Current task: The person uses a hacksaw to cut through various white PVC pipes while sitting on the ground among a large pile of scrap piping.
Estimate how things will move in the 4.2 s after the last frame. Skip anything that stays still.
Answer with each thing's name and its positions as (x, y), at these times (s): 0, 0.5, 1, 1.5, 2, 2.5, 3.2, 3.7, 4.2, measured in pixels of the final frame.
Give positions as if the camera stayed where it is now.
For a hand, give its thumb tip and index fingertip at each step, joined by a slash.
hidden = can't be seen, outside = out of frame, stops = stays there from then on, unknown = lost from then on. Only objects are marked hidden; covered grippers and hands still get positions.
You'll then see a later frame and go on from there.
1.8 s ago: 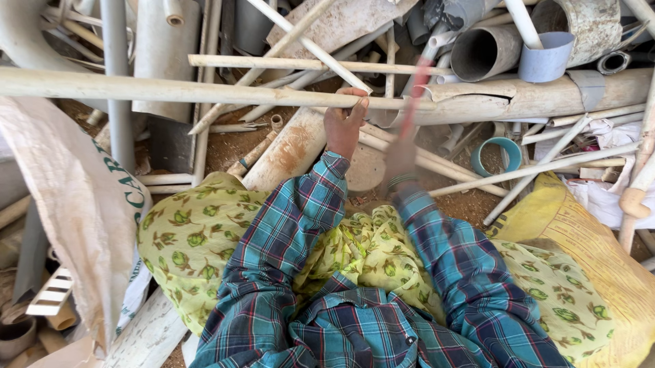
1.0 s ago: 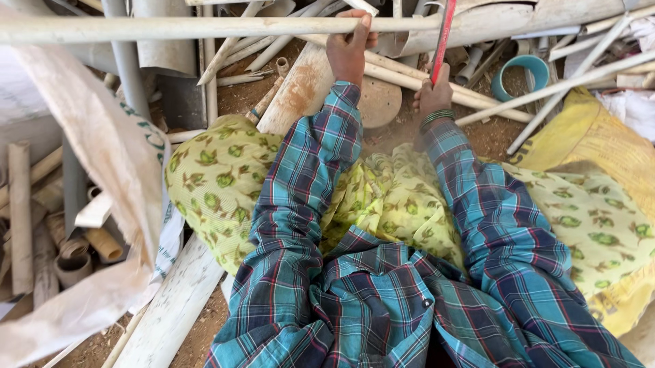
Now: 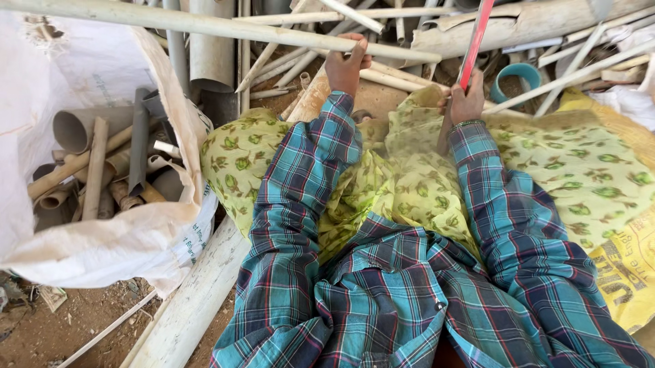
long off-white PVC pipe: (230, 28) (213, 83) (236, 65) (218, 41) (248, 6) (278, 15) outside outside outside
red hacksaw blade with brown handle: (466, 72) (403, 99) (376, 81) (421, 61) (460, 25) (426, 6) (409, 36) (384, 43) (436, 22)
left hand: (364, 39)/(363, 36) (326, 16)/(326, 17) outside outside outside outside outside (366, 6)/(367, 1) (365, 9)/(364, 9)
right hand: (456, 87)/(462, 69) (395, 109)/(398, 102) (376, 94)/(379, 89) (414, 65)/(410, 60) (451, 30)/(455, 10) (429, 28)/outside (409, 56)/(413, 34) (390, 68)/(393, 39) (418, 34)/(418, 29)

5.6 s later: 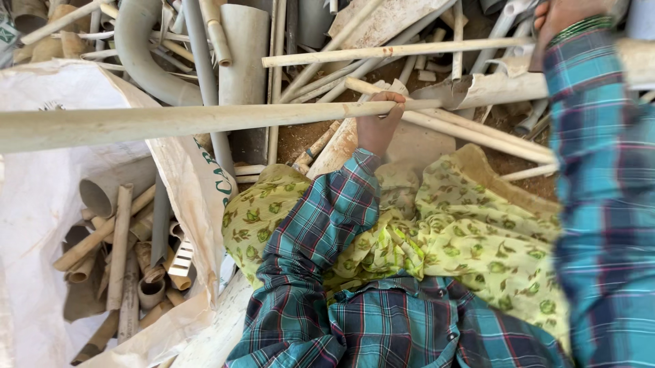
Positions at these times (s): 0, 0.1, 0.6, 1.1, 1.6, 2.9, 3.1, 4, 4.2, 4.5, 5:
long off-white PVC pipe: (230, 118) (234, 118) (234, 123) (248, 90) (245, 88) (224, 61) (227, 65) (227, 48) (220, 54) (216, 57) (215, 65)
red hacksaw blade with brown handle: (540, 39) (526, 36) (429, 142) (445, 149) (445, 153) (441, 147) (408, 133) (468, 177) (473, 233) (478, 244) (474, 249)
left hand: (400, 107)/(400, 103) (399, 108)/(400, 104) (389, 109)/(391, 104) (381, 97)/(384, 99) (390, 101)/(387, 96) (390, 100)/(387, 94) (391, 102)/(389, 94) (382, 94)/(380, 88) stops
right hand: (489, 40)/(485, 29) (493, 51)/(489, 38) (434, 159)/(437, 155) (420, 169)/(429, 155) (424, 165)/(435, 146) (421, 158)/(425, 148) (412, 165)/(414, 145) (433, 157)/(427, 161) (435, 206)/(429, 199) (440, 222)/(427, 212) (442, 235)/(426, 219)

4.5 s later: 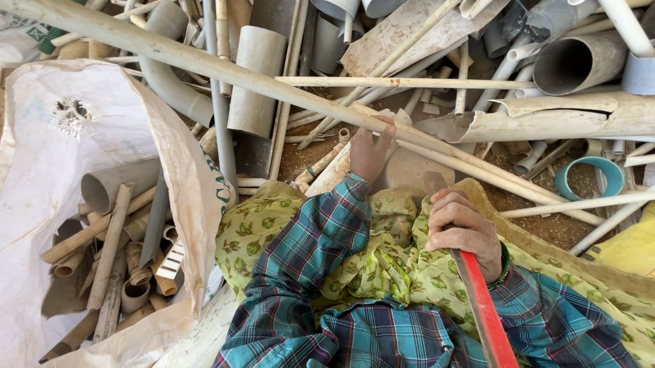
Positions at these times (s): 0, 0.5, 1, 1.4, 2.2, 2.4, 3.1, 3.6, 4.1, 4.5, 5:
long off-white PVC pipe: (241, 77) (239, 83) (243, 84) (243, 82) (255, 83) (249, 93) (256, 94) (259, 97) (262, 88) stops
red hacksaw blade with brown handle: (474, 281) (469, 286) (468, 285) (471, 287) (453, 179) (423, 174) (442, 189) (426, 185) (414, 179) (422, 183) (407, 176)
left hand: (391, 129)/(390, 124) (392, 129)/(390, 125) (392, 131)/(390, 126) (393, 131)/(391, 127) (404, 135)/(395, 128) (405, 140)/(396, 133) (395, 129)/(390, 128) (397, 131)/(393, 129) (394, 129)/(387, 123) (387, 128)/(382, 117) (394, 129)/(385, 121)
right hand: (439, 255)/(427, 244) (439, 268)/(425, 251) (434, 266)/(424, 251) (436, 271)/(423, 254) (442, 188)/(439, 170) (424, 196)/(430, 170) (414, 205)/(421, 194) (414, 200)/(421, 190) (404, 197)/(411, 188) (410, 200)/(413, 197) (406, 202)/(413, 182)

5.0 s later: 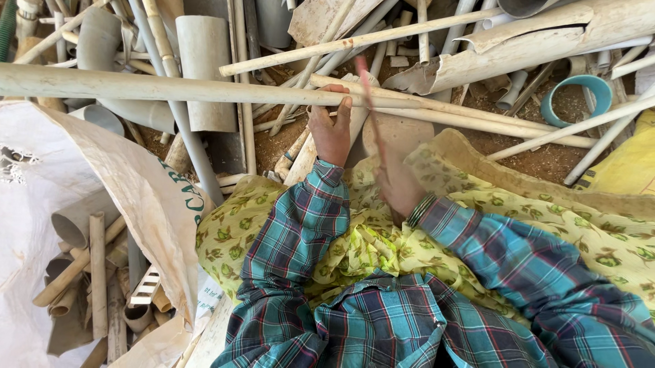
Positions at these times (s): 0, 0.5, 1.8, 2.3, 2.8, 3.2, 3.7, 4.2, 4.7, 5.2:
long off-white PVC pipe: (205, 90) (208, 96) (208, 101) (206, 102) (209, 102) (211, 106) (212, 104) (211, 97) stops
red hacksaw blade with brown handle: (379, 141) (374, 139) (378, 142) (384, 141) (400, 142) (389, 139) (400, 141) (410, 145) stops
right hand: (383, 168)/(386, 146) (385, 171)/(386, 143) (385, 166)/(389, 132) (387, 168)/(392, 143) (387, 168)/(394, 145) (386, 172)/(394, 146) (390, 168)/(404, 133) (388, 161)/(392, 157) (390, 162)/(396, 153) (387, 165)/(389, 170)

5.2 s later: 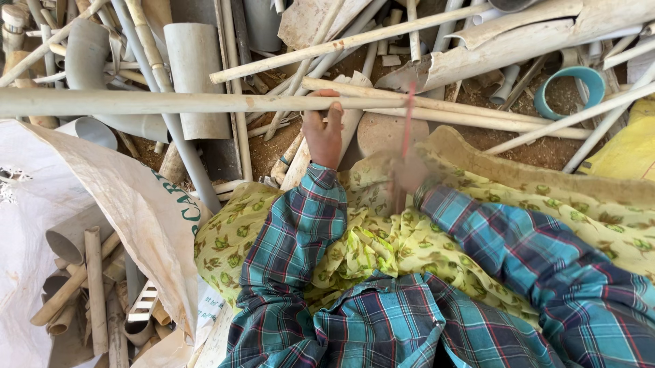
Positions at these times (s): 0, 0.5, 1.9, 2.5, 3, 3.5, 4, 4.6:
long off-white PVC pipe: (200, 102) (187, 95) (185, 100) (185, 103) (185, 103) (189, 109) (188, 94) (214, 82)
red hacksaw blade with brown handle: (405, 143) (400, 148) (398, 146) (372, 142) (368, 140) (380, 139) (389, 138) (394, 134)
left hand: (339, 101)/(335, 96) (335, 103)/(327, 91) (338, 102)/(331, 92) (341, 104)/(336, 90) (341, 103)/(334, 90) (338, 98)/(329, 92) (333, 97)/(324, 85) (333, 93)/(327, 85)
right hand: (383, 164)/(385, 169) (384, 167)/(385, 166) (385, 168)/(386, 163) (374, 173)/(377, 164) (377, 171)/(377, 134) (382, 167)/(384, 156) (384, 169)/(385, 170) (383, 165)/(384, 165)

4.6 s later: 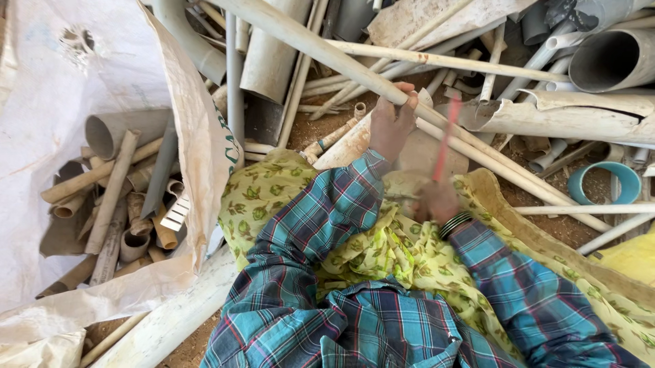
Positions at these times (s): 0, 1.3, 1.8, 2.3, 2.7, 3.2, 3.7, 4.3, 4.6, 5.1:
long off-white PVC pipe: (312, 45) (313, 29) (304, 53) (303, 49) (303, 46) (300, 52) (292, 51) stops
red hacksaw blade with brown handle: (440, 162) (444, 161) (436, 156) (425, 152) (429, 158) (421, 152) (418, 154) (449, 171) (421, 154) (425, 157)
left hand: (414, 99)/(410, 90) (420, 103)/(416, 89) (420, 107)/(415, 100) (422, 110)/(416, 95) (417, 108)/(410, 87) (418, 109)/(412, 93) (423, 110)/(418, 96) (412, 108)/(408, 93) stops
right hand: (419, 185)/(417, 187) (427, 174)/(435, 164) (423, 182)/(430, 173) (420, 185)/(420, 179) (420, 187)/(424, 173) (418, 186)/(420, 176) (416, 186)/(418, 177) (423, 186)/(422, 184) (414, 189)/(414, 178) (418, 185)/(419, 180)

